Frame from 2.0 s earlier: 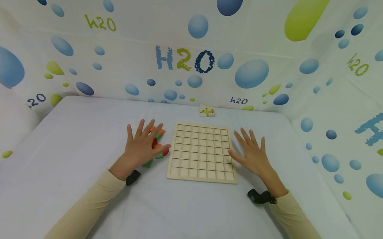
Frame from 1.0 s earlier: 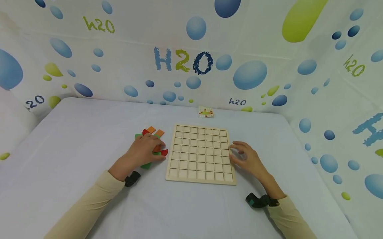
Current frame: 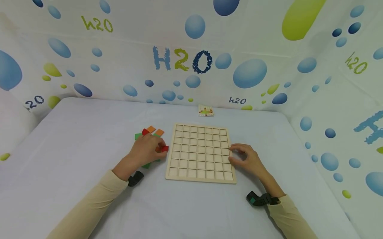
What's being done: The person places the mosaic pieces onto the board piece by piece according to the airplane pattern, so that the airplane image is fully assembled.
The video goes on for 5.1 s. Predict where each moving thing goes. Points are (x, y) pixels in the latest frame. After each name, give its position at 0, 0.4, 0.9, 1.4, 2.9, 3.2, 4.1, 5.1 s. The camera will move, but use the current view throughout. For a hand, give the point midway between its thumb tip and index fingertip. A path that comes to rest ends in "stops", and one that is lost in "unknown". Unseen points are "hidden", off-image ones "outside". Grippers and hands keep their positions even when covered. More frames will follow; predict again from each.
red quarter-circle mosaic piece: (165, 149) (168, 148) (177, 149) (187, 151) (208, 158) (213, 161) (218, 161) (224, 161)
left hand: (161, 150) (164, 150) (172, 151) (183, 154) (203, 160) (208, 163) (213, 163) (219, 162)

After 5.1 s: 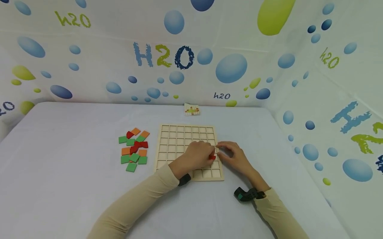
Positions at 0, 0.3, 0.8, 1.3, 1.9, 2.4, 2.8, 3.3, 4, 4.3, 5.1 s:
left hand: (207, 158) (207, 158) (208, 157) (207, 157) (206, 157) (203, 153) (199, 149) (188, 143) (175, 136) (167, 133) (153, 129)

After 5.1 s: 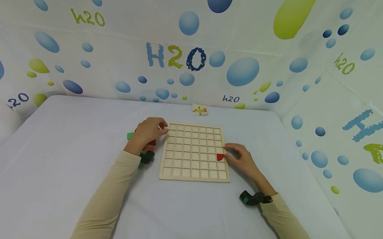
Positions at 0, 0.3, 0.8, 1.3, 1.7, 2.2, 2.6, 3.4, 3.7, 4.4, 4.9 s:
orange square mosaic piece: hidden hidden hidden hidden (160, 130) (163, 131) (167, 132) (180, 132) (185, 135) (194, 136) (202, 138)
left hand: (162, 129) (157, 128) (153, 130) (153, 131) (156, 130) (160, 131) (164, 132) (179, 134) (183, 136) (192, 137) (200, 139)

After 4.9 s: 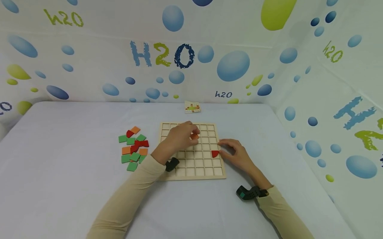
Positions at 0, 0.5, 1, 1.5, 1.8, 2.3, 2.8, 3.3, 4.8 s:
orange square mosaic piece: (194, 137) (202, 139) (207, 142) (208, 144) (207, 143) (211, 144) (214, 146) stops
left hand: (193, 138) (201, 141) (205, 144) (206, 145) (205, 146) (209, 145) (211, 146) (211, 148) (192, 144)

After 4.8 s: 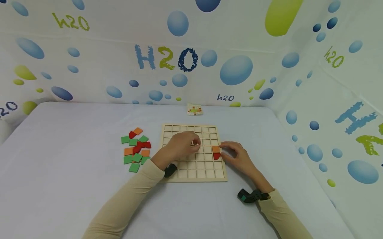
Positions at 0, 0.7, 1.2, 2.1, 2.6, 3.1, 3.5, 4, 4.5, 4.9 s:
red quarter-circle mosaic piece: (147, 145) (147, 145) (147, 145) (147, 145) (147, 145) (149, 145) (151, 143) (153, 142) (157, 141) (162, 142)
left hand: (195, 146) (183, 147) (175, 146) (158, 142) (151, 143) (148, 144) (148, 144) (148, 144) (153, 143) (159, 145)

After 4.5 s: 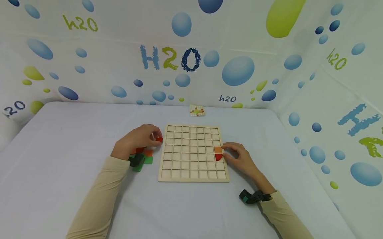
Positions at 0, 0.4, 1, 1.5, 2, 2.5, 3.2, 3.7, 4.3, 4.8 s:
red quarter-circle mosaic piece: (159, 139) (164, 141) (170, 143) (177, 143) (186, 143) (190, 144) (196, 143) (204, 144) (210, 143) (212, 142)
left hand: (156, 141) (161, 143) (167, 145) (175, 145) (183, 146) (186, 146) (193, 145) (201, 146) (206, 144) (208, 144)

